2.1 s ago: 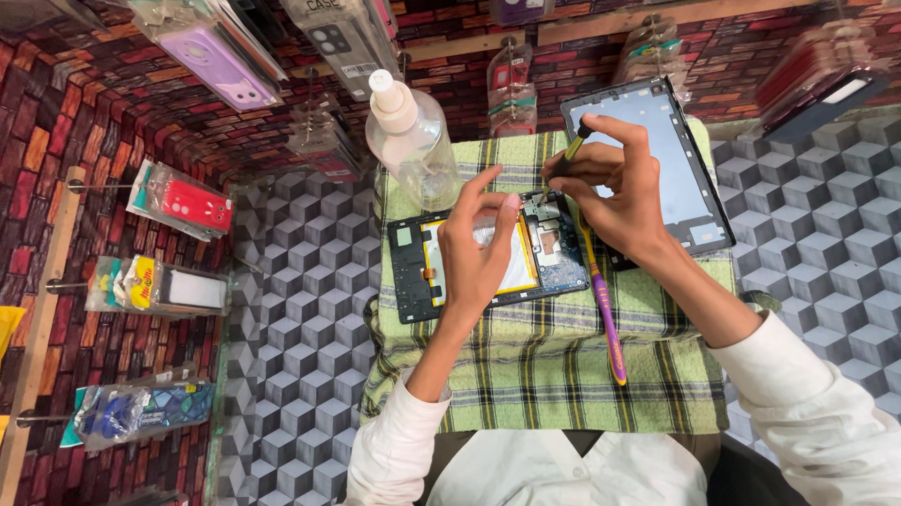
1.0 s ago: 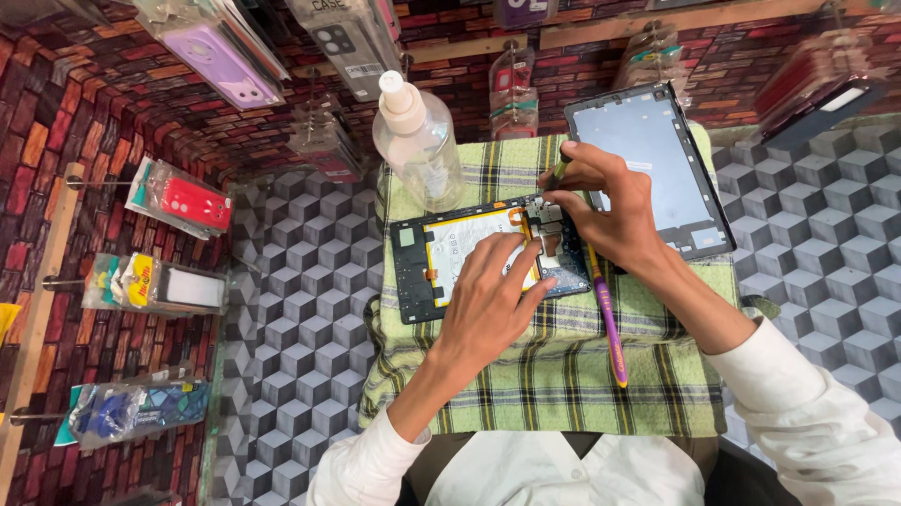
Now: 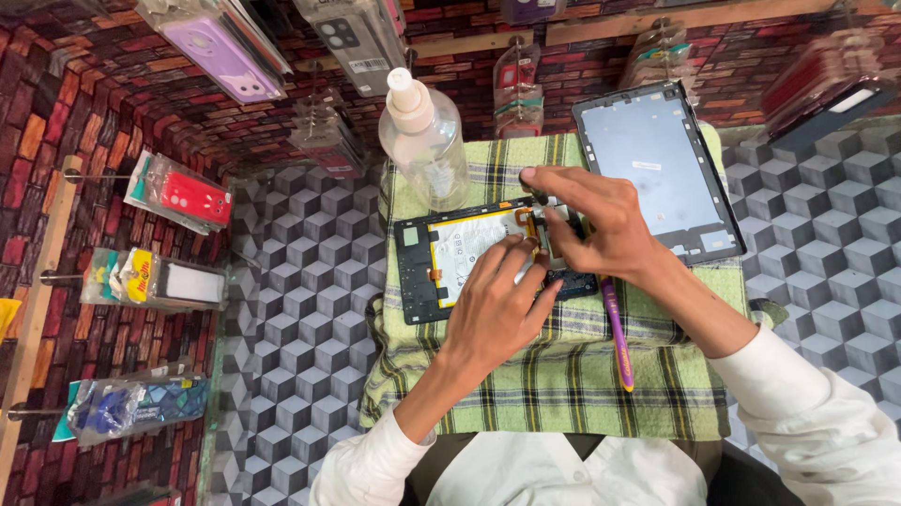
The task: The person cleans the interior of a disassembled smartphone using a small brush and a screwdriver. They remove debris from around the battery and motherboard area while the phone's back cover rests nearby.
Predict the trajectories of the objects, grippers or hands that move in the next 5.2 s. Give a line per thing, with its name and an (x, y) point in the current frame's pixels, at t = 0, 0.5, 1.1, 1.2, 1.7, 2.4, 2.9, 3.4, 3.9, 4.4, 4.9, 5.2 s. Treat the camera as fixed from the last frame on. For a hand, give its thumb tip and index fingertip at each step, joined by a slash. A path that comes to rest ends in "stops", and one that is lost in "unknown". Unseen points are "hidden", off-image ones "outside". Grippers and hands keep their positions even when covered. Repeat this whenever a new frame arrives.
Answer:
black and green precision screwdriver: (536, 195) (548, 176) (547, 188) (545, 187) (547, 189) (541, 187) (554, 173) (556, 172) (556, 170) (556, 166) (600, 146) (616, 139)
right hand: (555, 208)/(533, 173) (545, 200)/(558, 152) (533, 205)/(550, 159) (543, 209)/(549, 162) (547, 205)/(550, 165) (536, 199)/(538, 157) (536, 189)/(557, 134) (543, 197)/(572, 142) (550, 195)/(571, 139) (551, 192)/(571, 135) (577, 165)/(639, 106) (589, 158)/(653, 101)

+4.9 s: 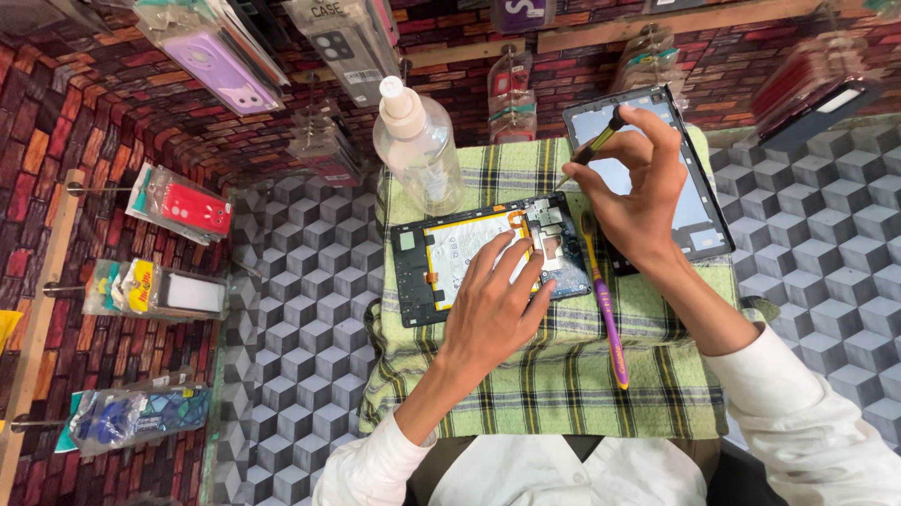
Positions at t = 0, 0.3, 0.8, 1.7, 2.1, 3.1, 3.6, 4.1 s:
black and green precision screwdriver: (590, 149) (605, 142) (622, 170) (659, 220) (668, 216) (590, 202) stops
left hand: (549, 285)/(539, 256) (550, 285)/(539, 260) (547, 286)/(536, 266) (547, 285)/(533, 250) (550, 284)/(533, 253) (541, 276)/(529, 254) (532, 269)/(526, 260) (530, 267)/(525, 260)
right hand: (569, 168)/(626, 110) (580, 161)/(640, 104) (595, 189)/(661, 143) (637, 230)/(697, 198) (646, 228)/(713, 193) (566, 223)/(631, 157) stops

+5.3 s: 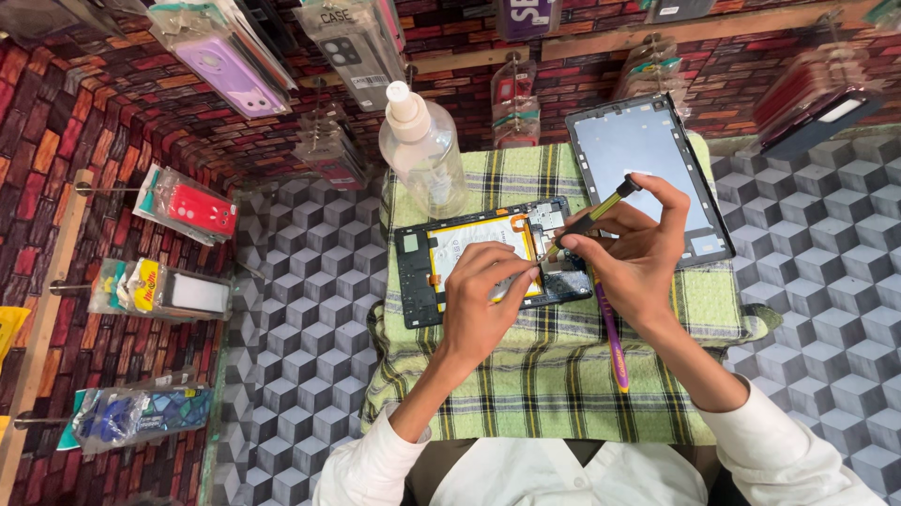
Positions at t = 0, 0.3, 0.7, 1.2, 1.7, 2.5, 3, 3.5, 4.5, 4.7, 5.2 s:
black and green precision screwdriver: (590, 218) (589, 219) (587, 222) (623, 180) (579, 142) (577, 151) (575, 151) (574, 154) (547, 170) (550, 174) (544, 178)
left hand: (531, 274)/(531, 265) (532, 275)/(530, 265) (537, 280)/(530, 262) (557, 290)/(549, 244) stops
right hand: (568, 236)/(631, 178) (567, 238)/(628, 178) (568, 240)/(629, 184) (598, 196)/(670, 150) (564, 164)/(608, 101) (565, 170)/(603, 113) (564, 170)/(601, 113) (563, 172)/(599, 117) (540, 191)/(558, 145) (540, 194)/(566, 145) (538, 195)/(549, 157)

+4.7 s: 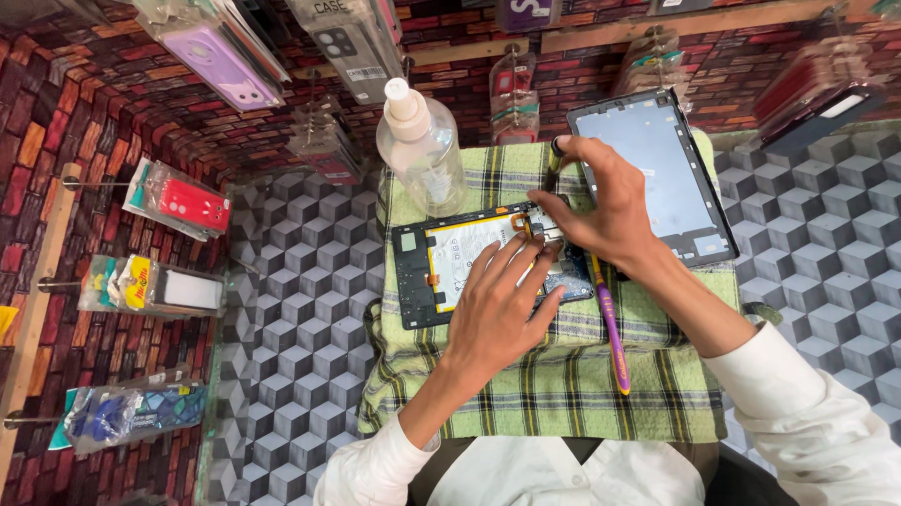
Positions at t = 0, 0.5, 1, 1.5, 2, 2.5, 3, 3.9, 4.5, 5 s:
black and green precision screwdriver: (553, 173) (547, 177) (547, 173) (554, 172) (548, 173) (547, 181) (553, 174) (540, 188) (553, 170) (552, 171)
right hand: (542, 193)/(570, 143) (540, 194)/(553, 156) (539, 189)/(552, 143) (535, 193)/(561, 143) (544, 194)/(559, 150) (535, 189)/(550, 148) (540, 188)/(561, 141) (538, 195)/(541, 156) (543, 193)/(565, 142) (547, 191)/(567, 143)

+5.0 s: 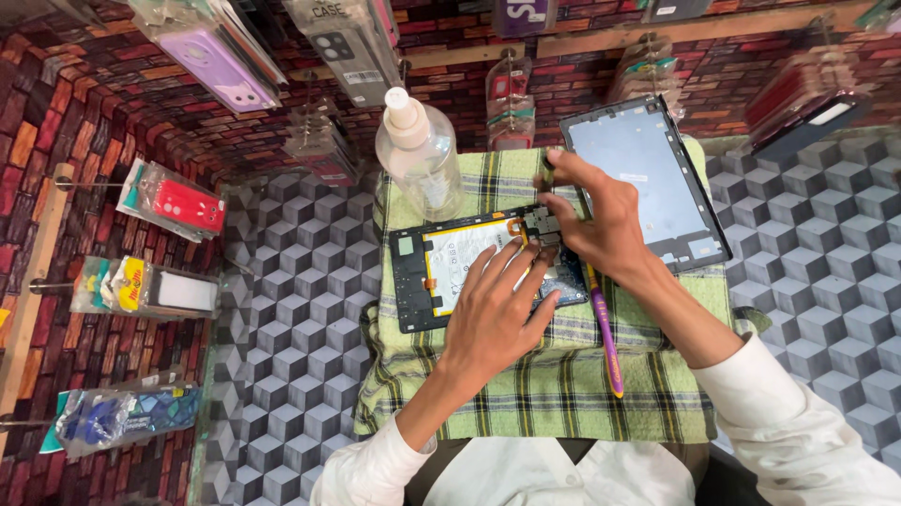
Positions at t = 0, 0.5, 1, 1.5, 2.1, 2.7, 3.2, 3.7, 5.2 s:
black and green precision screwdriver: (546, 177) (557, 182) (555, 182) (578, 165) (607, 152) (617, 147) (676, 174) (665, 205) (686, 195)
opened phone with exposed battery: (487, 268) (487, 268) (487, 268) (486, 267) (493, 271) (494, 285) stops
left hand: (556, 294)/(544, 256) (555, 296)/(545, 254) (555, 296)/(545, 255) (557, 295)/(510, 217) (560, 320)/(518, 206) (561, 338)/(520, 235) (559, 337)/(520, 238) (557, 335)/(519, 234) (607, 361)/(614, 342)
right hand: (542, 197)/(561, 151) (543, 195)/(577, 153) (542, 197)/(573, 155) (556, 185)/(606, 137) (581, 168)/(646, 115) (588, 161)/(658, 109) (644, 189)/(723, 147) (644, 218)/(710, 177) (657, 204)/(742, 172)

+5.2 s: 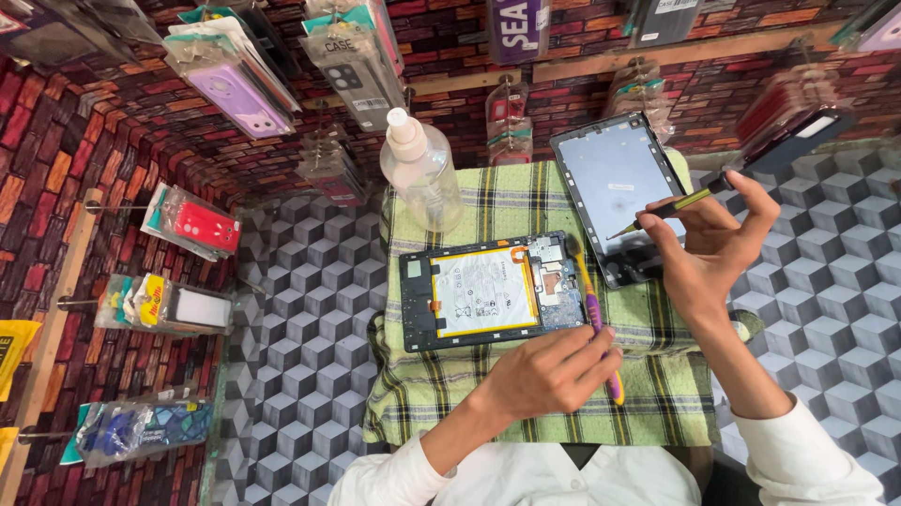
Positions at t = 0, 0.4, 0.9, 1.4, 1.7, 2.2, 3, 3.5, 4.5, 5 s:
black and green precision screwdriver: (674, 207) (727, 205) (731, 211) (678, 223) (646, 218) (645, 214) (645, 217) (650, 220) stops
purple and yellow toothbrush: (594, 312) (632, 287) (632, 273) stops
left hand: (603, 365)/(609, 347) (629, 341)/(649, 328) (633, 320)/(651, 305) (611, 281)/(603, 246) (601, 281)/(595, 248) (586, 273)/(585, 252) (583, 272)/(580, 263) (588, 273)/(583, 262) (582, 274)/(579, 268) (581, 273)/(579, 268)
right hand: (648, 215)/(725, 183) (698, 219)/(790, 188) (702, 219)/(796, 191) (655, 235)/(736, 192) (625, 231)/(696, 177) (622, 229)/(692, 179) (621, 232)/(691, 185) (624, 235)/(699, 189) stops

